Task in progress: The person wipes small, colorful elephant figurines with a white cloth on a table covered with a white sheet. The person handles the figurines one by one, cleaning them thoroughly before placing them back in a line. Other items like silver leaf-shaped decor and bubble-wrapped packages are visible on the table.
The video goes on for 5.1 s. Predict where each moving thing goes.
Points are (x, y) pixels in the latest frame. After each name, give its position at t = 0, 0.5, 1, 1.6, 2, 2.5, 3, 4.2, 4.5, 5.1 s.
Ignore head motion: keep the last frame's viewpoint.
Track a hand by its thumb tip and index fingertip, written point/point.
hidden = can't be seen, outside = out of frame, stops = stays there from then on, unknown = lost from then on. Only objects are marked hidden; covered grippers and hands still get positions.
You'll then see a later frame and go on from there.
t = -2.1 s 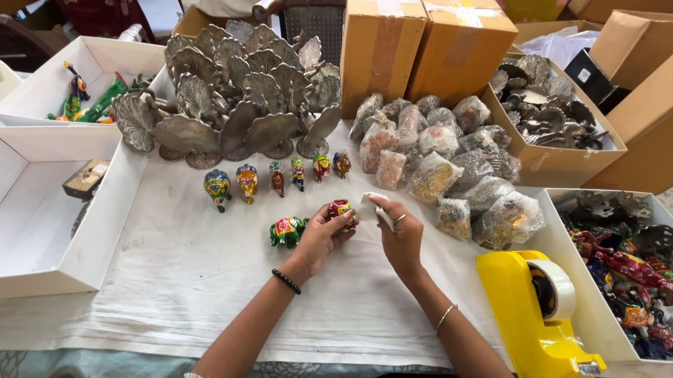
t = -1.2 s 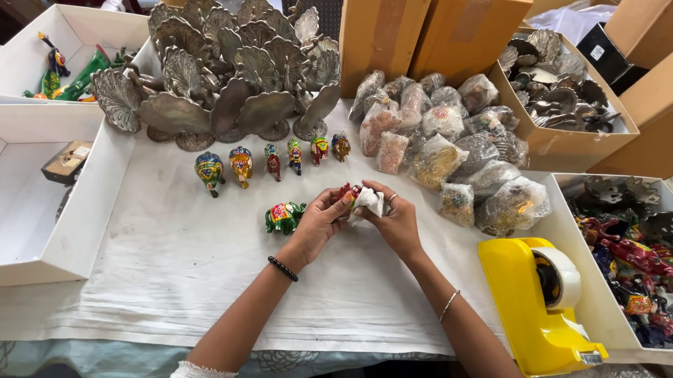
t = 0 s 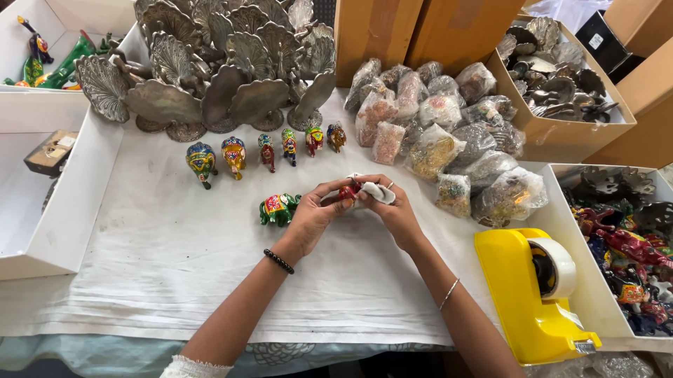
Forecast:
small red painted elephant figurine: (350, 191) (349, 209) (355, 208) (341, 203) (351, 205) (344, 194) (350, 204) (348, 197) (351, 200) (336, 210)
white wiping cloth: (374, 192) (366, 203) (368, 185) (359, 201) (363, 233) (379, 200) (358, 222) (359, 226) (379, 204) (342, 190)
left hand: (350, 202)/(352, 183) (344, 207)/(355, 194) (349, 222)/(355, 196) (343, 214)/(345, 172) (343, 199)/(335, 168) (332, 188)/(335, 188) (343, 194)/(346, 180) (349, 199)/(347, 184) (349, 199)/(347, 185) (341, 200)/(342, 194)
right hand: (362, 195)/(358, 183) (358, 206)/(364, 189) (386, 177)/(374, 176) (362, 198)/(355, 196) (358, 213)/(345, 190) (371, 194)/(370, 173) (352, 212)/(345, 185) (352, 202)/(354, 182) (372, 185)/(375, 172) (341, 220)/(345, 181)

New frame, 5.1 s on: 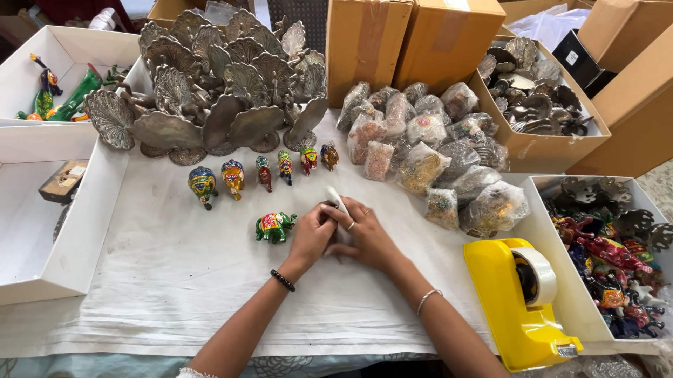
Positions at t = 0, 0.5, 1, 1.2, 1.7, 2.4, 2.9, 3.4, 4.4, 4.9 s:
small red painted elephant figurine: (332, 224) (342, 222) (348, 216) (362, 206) (348, 214) (347, 218) (346, 213) (355, 216) (359, 228) (345, 229)
white wiping cloth: (336, 204) (350, 225) (355, 219) (368, 216) (366, 226) (364, 241) (358, 233) (367, 226) (367, 243) (361, 227)
left hand: (337, 214)/(337, 208) (341, 217)/(345, 223) (341, 213)/(340, 209) (353, 221)/(350, 208) (355, 225)/(353, 202) (342, 211)/(352, 219) (334, 206)/(345, 205) (345, 213)/(347, 212) (356, 231)/(361, 221) (356, 231)/(349, 221)
right hand: (337, 233)/(339, 196) (335, 239)/(337, 206) (341, 226)/(347, 194) (356, 207)/(357, 202) (365, 201)/(359, 204) (353, 210)/(349, 206) (363, 203)/(360, 184) (377, 197)/(361, 204) (356, 205)/(349, 219) (345, 217)/(358, 214)

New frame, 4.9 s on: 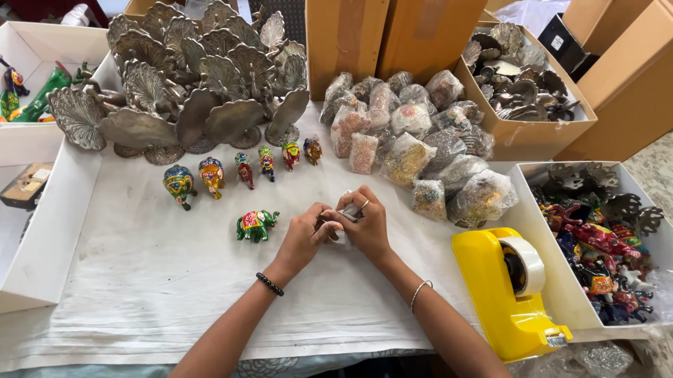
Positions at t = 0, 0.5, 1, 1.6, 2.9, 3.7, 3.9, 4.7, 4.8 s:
small red painted elephant figurine: (330, 224) (341, 230) (340, 205) (344, 230) (343, 219) (345, 234) (352, 233) (333, 247) (328, 258)
white wiping cloth: (347, 220) (352, 230) (379, 203) (352, 219) (353, 237) (355, 229) (363, 237) (346, 216) (343, 217)
left hand: (342, 225)/(334, 215) (349, 245)/(347, 225) (334, 214)/(333, 199) (350, 245)/(349, 224) (349, 233)/(341, 212) (337, 227)/(339, 223) (342, 238)/(352, 221) (331, 209)/(333, 202) (329, 207)/(332, 202)
right hand: (330, 211)/(343, 208) (339, 202)/(347, 205) (406, 181)/(385, 179) (362, 187)/(358, 212) (351, 192)/(353, 217) (334, 200)/(339, 218) (347, 195)/(351, 216) (334, 203)/(337, 213) (333, 201)/(336, 210)

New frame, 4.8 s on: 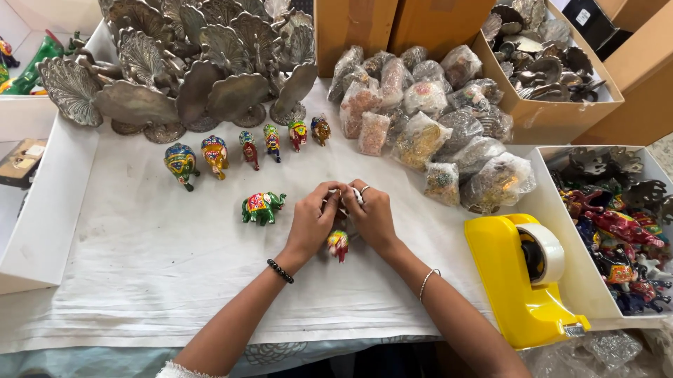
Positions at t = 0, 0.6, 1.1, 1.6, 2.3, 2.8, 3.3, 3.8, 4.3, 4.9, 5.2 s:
small red painted elephant figurine: (338, 245) (322, 244) (311, 189) (322, 183) (352, 149) (358, 132) (350, 133) (343, 134) (344, 130) stops
green painted elephant figurine: (262, 207) (262, 207) (262, 207) (262, 207) (262, 207) (262, 207) (262, 207) hidden hidden (278, 197) (320, 210)
white wiping cloth: (353, 204) (359, 211) (359, 212) (361, 211) (361, 211) (361, 212) (360, 212) (361, 213) (359, 210) (368, 201) (325, 193)
left hand: (339, 193)/(342, 188) (334, 267)/(343, 213) (332, 190)/(329, 162) (318, 206)/(326, 171) (348, 163)/(351, 141) (358, 134)/(347, 121) (346, 119)/(341, 112) (345, 131)/(334, 113) (355, 122)/(339, 116) (303, 212)/(277, 167) (331, 210)/(309, 157)
right hand: (343, 186)/(345, 196) (350, 182)/(348, 193) (348, 184)/(347, 194) (352, 183)/(350, 190) (348, 185)/(346, 191) (348, 186)/(347, 194) (346, 187)/(346, 195) (346, 188)/(346, 193) (345, 186)/(346, 191) (370, 174)/(362, 173) (328, 221)/(323, 183)

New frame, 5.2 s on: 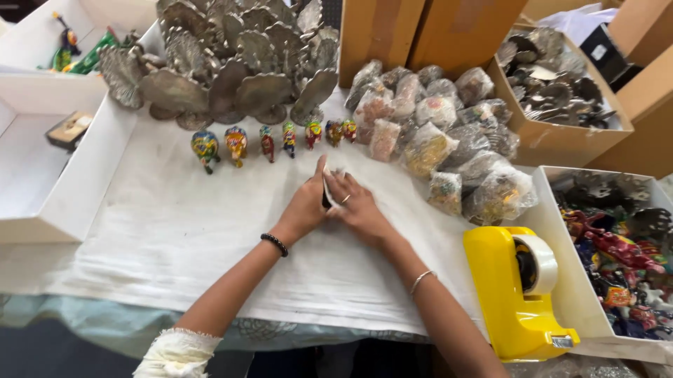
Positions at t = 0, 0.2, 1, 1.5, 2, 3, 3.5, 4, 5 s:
green painted elephant figurine: (325, 200) (321, 195) (317, 174) (347, 202) (346, 197) (345, 187) (349, 190) (342, 172) (320, 166)
white wiping cloth: (331, 186) (333, 180) (334, 164) (337, 189) (338, 193) (361, 189) (358, 190) (354, 195) (334, 167)
left hand: (336, 201)/(320, 151) (335, 207)/(315, 147) (340, 197)/(297, 143) (346, 216)/(317, 152) (345, 209)/(332, 160) (353, 211)/(352, 190) (350, 211)/(357, 191) (345, 206)/(357, 180) (326, 180)/(319, 159)
right hand: (332, 211)/(330, 177) (332, 197)/(325, 171) (330, 197)/(339, 159) (341, 187)/(345, 154) (347, 185)/(350, 154) (377, 171)/(377, 145) (368, 172)/(372, 144) (365, 175)/(367, 149) (370, 169)/(348, 174)

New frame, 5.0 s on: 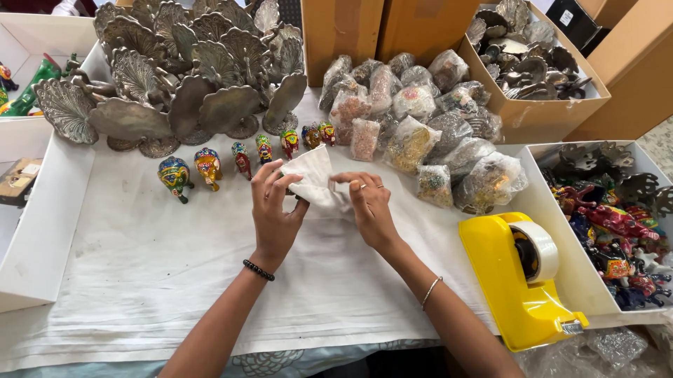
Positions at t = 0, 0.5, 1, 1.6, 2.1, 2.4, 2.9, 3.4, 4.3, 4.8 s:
green painted elephant figurine: (300, 195) hidden hidden hidden hidden hidden (312, 203) (322, 192) (326, 197) (325, 203)
white wiping cloth: (316, 181) (311, 182) (300, 200) (312, 214) (345, 218) (323, 217) (328, 207) (336, 215) (328, 228) (342, 188)
left hand: (309, 195)/(298, 175) (305, 192)/(291, 173) (283, 184)/(282, 167) (328, 217)/(309, 186) (326, 225)/(340, 205) (330, 218)/(322, 190) (332, 213)/(297, 183) (328, 207)/(310, 189) (330, 217)/(322, 178) (325, 218)/(323, 183)
right hand: (356, 181)/(332, 185) (351, 185)/(327, 187) (335, 210)/(318, 236) (323, 217)/(313, 179) (383, 195)/(376, 146) (330, 205)/(326, 168) (332, 198)/(325, 180) (344, 192)/(330, 184) (332, 204)/(322, 185) (347, 187)/(345, 169)

